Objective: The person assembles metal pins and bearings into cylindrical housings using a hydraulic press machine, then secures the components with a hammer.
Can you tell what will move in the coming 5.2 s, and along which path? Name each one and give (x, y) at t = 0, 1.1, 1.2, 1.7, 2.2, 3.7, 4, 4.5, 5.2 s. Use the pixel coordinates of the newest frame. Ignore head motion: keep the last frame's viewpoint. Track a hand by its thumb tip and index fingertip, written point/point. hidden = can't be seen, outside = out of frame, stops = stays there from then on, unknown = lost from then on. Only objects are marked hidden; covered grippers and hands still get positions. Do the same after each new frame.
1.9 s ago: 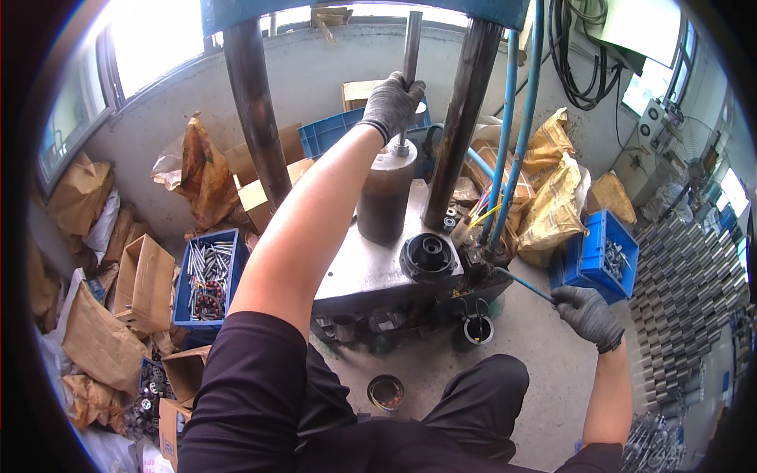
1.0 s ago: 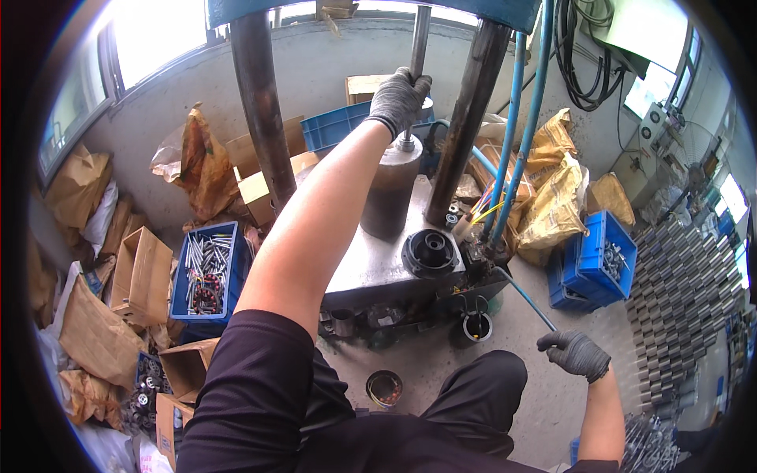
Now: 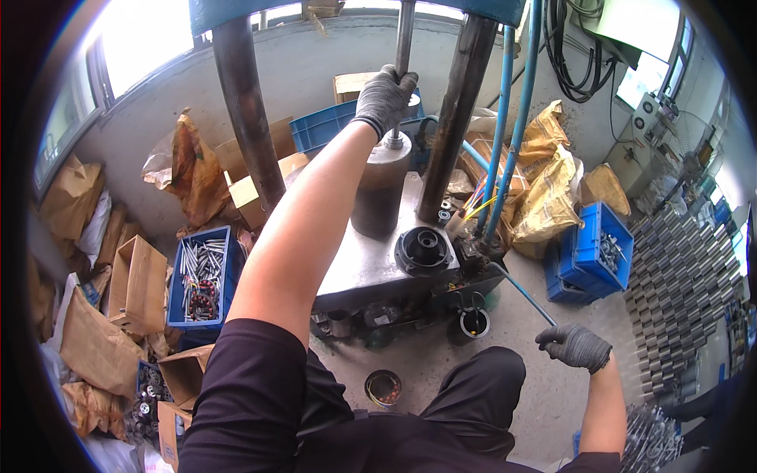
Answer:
blue press lever with ball knob: (529, 299) (534, 252) (551, 247) (550, 245) (538, 274) (546, 290) stops
rotor shaft with bearing: (396, 109) (341, 102) (356, 100) (375, 114) (365, 264) (385, 317) (397, 319) (403, 319) (427, 324)
straight steel tube: (405, 35) (347, 41) (356, 55) (363, 62) (334, 215) (347, 244) stops
left hand: (412, 78)/(403, 83) (368, 91)/(365, 74) (372, 93)/(372, 73) (376, 97)/(380, 90) (344, 232)/(360, 235) (371, 307)/(391, 314) (382, 298)/(392, 300) (397, 304)/(408, 308) (406, 313)/(411, 320)
right hand: (551, 345)/(541, 337) (573, 216)/(575, 216) (580, 193)/(581, 195) (581, 190)/(579, 192) (575, 249)/(576, 247) (406, 336)/(406, 311) (418, 328)/(420, 320) (411, 340)/(410, 324) (428, 323)/(432, 317)

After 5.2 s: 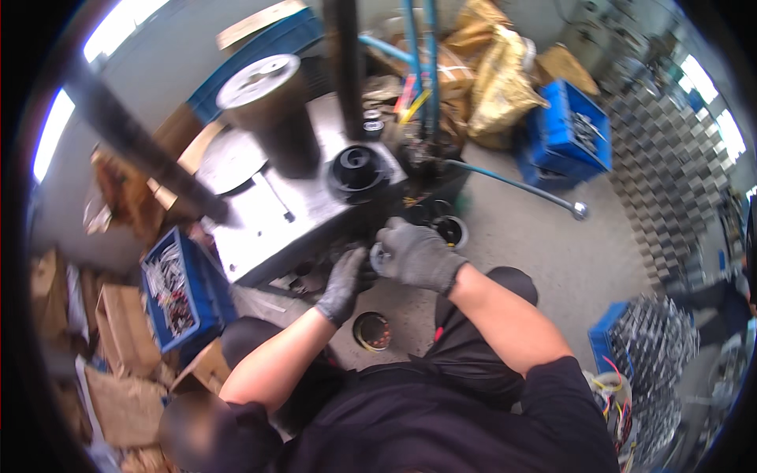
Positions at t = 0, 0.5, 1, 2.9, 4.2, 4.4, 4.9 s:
rotor shaft with bearing: (383, 257) (391, 258) (415, 213) (440, 241) (453, 239) (469, 229) (425, 255)
straight steel tube: (276, 195) (276, 195) (276, 195) (252, 187) (220, 181) stops
left hand: (362, 249)/(371, 254) (372, 251)/(372, 255) (326, 234)/(328, 215) (273, 203)/(266, 196) (241, 189)/(230, 184) (256, 183)/(248, 169) (414, 261)/(404, 223)
right hand: (383, 256)/(387, 247) (399, 250)/(406, 238) (454, 200)/(448, 206) (435, 212)/(433, 203) (460, 218)/(454, 200) (470, 207)/(472, 192) (374, 235)/(376, 209)

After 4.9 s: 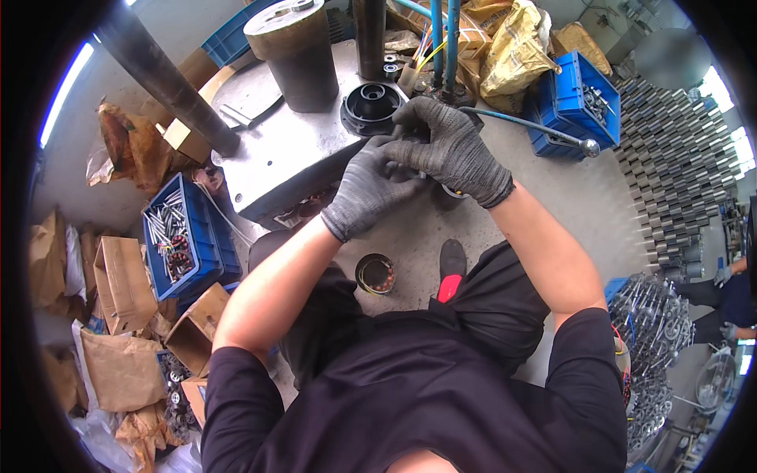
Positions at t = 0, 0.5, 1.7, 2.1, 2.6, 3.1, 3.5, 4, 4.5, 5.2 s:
rotor shaft with bearing: (440, 177) (334, 170) (249, 174) (287, 179) (324, 180) (324, 171) (318, 173) (323, 175) (324, 177) (303, 173)
hollow metal cylinder: (448, 195) (448, 195) (448, 195) (448, 195) (448, 195) (448, 195) (448, 195) (448, 195) (452, 188) (350, 213)
metal scissors: hidden (444, 165) (449, 150) (476, 161) (375, 224) (339, 216) (339, 216) (339, 216) (339, 216) hidden
red and yellow pliers: hidden hidden hidden hidden (459, 183) (459, 183) (457, 180) (491, 175) (475, 172) (475, 172)
left hand: (428, 184)/(419, 149) (342, 156)/(341, 151) (231, 156)/(239, 150) (267, 160)/(274, 149) (321, 161)/(317, 150) (318, 155)/(317, 144) (312, 156)/(311, 149) (321, 158)/(316, 153) (323, 161)/(320, 153) (291, 153)/(294, 143)
right hand: (392, 151)/(394, 127) (461, 190)/(469, 180) (447, 153)/(447, 156) (483, 159)/(476, 164) (386, 222)/(378, 229) (463, 183)/(465, 182) (461, 187)/(463, 182) (501, 169)/(499, 172) (462, 201)/(459, 205) (432, 152)/(443, 141)

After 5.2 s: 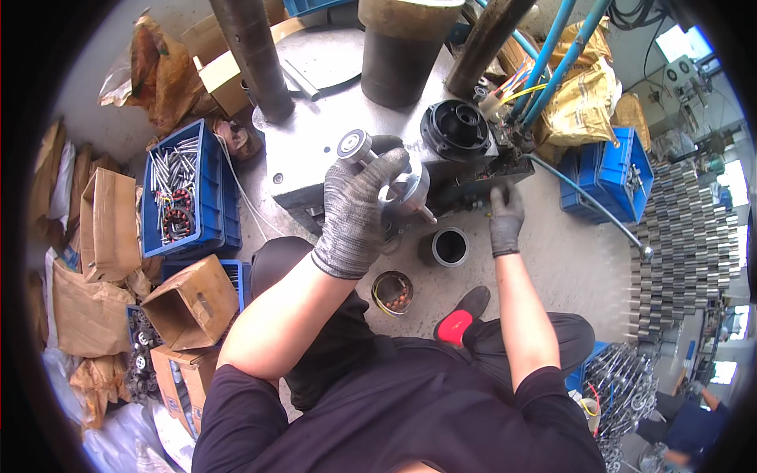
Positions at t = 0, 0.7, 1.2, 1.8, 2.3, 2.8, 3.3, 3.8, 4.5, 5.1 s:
rotor shaft with bearing: (400, 186) (375, 153) (392, 166) (400, 174) (414, 181) (429, 186) (482, 215) (463, 218) (461, 222) (441, 214)
black round end housing: (457, 129) (512, 161) (500, 235) (454, 245) (457, 245) stops
hammer with wooden handle: hidden hidden hidden hidden hidden hidden (565, 227) (584, 269) (568, 258) (559, 254)
left hand: (398, 158)/(395, 143) (367, 125)/(368, 116) (387, 134)/(391, 127) (402, 143)/(398, 136) (424, 158)/(419, 152) (436, 167)/(431, 166) (491, 210)/(487, 206) (471, 215)/(467, 207) (469, 225)/(464, 208) (447, 213)/(447, 204)
right hand: (493, 189)/(505, 180) (532, 156)/(534, 140) (504, 233)/(493, 218) (452, 252)/(468, 232) (455, 255)/(468, 231) (450, 204)/(454, 195) (579, 236)/(567, 239) (581, 258)/(578, 268) (561, 243)/(562, 249) (550, 234)/(548, 244)

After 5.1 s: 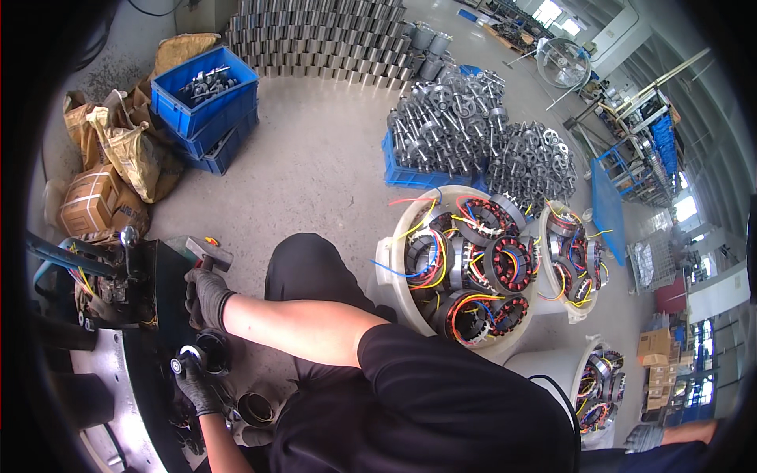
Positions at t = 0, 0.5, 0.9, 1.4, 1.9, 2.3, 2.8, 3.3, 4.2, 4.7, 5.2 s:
rotor shaft with bearing: (189, 361) (201, 354) (203, 354) (202, 354) (198, 335) (202, 322) (200, 331) (204, 341) (203, 344) (177, 386) (191, 391)
hammer with wooden handle: (207, 260) (205, 264) (202, 274) (173, 314) (187, 311) (188, 298) (195, 296) (190, 330) (182, 324) (183, 365) (187, 375)
left hand: (187, 358)/(183, 351) (203, 354)/(188, 346) (208, 354)/(186, 346) (205, 348)/(190, 347) (211, 332)/(195, 332) (213, 320)/(201, 320) (211, 331)/(197, 329) (207, 340)/(194, 340) (208, 345)/(191, 339) (162, 361)/(143, 357) (161, 383)/(169, 387)
right hand: (186, 274)/(193, 280) (190, 268)/(199, 278) (191, 286)/(198, 278) (186, 334)/(184, 338) (199, 324)/(195, 315) (199, 307)/(197, 303) (200, 309)/(201, 302) (201, 340)/(197, 326) (187, 316)/(192, 335) (204, 389)/(192, 382) (205, 387)/(202, 384)

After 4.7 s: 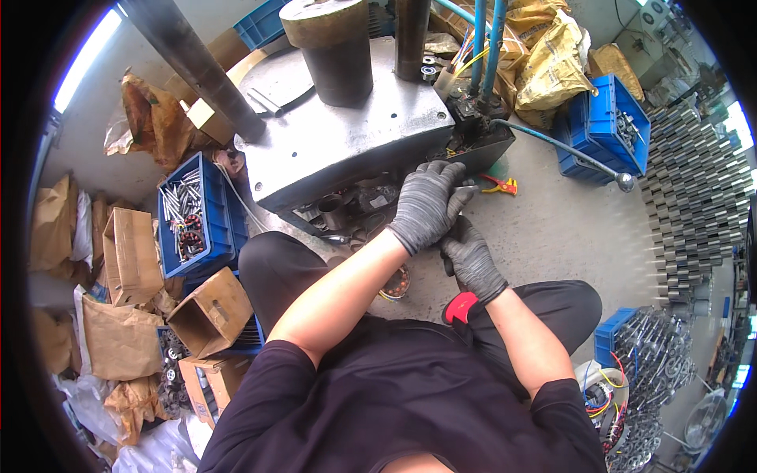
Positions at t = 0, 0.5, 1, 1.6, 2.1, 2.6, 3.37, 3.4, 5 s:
rotor shaft with bearing: (447, 210) (432, 221) (444, 215) (440, 204) (450, 219) (445, 212) (454, 218) (453, 217) (376, 185)
hammer with wooden handle: (459, 210) (450, 216) (510, 208) (510, 214) (516, 206) (512, 192) (484, 210) (482, 209) hidden
left hand: (470, 192)/(460, 163) (410, 176)/(400, 182) (443, 226)/(432, 192) (441, 200)/(439, 196) (451, 213)/(447, 204) (450, 204)/(442, 200) (468, 218)/(452, 206) (469, 217)/(453, 205) (392, 157)/(391, 158)
right hand: (441, 238)/(438, 221) (449, 242)/(441, 234) (505, 210)/(502, 207) (503, 204)/(503, 208) (502, 211)/(500, 213) (497, 213)/(497, 207) (481, 236)/(487, 219) (482, 236)/(487, 220) (447, 230)/(457, 205)

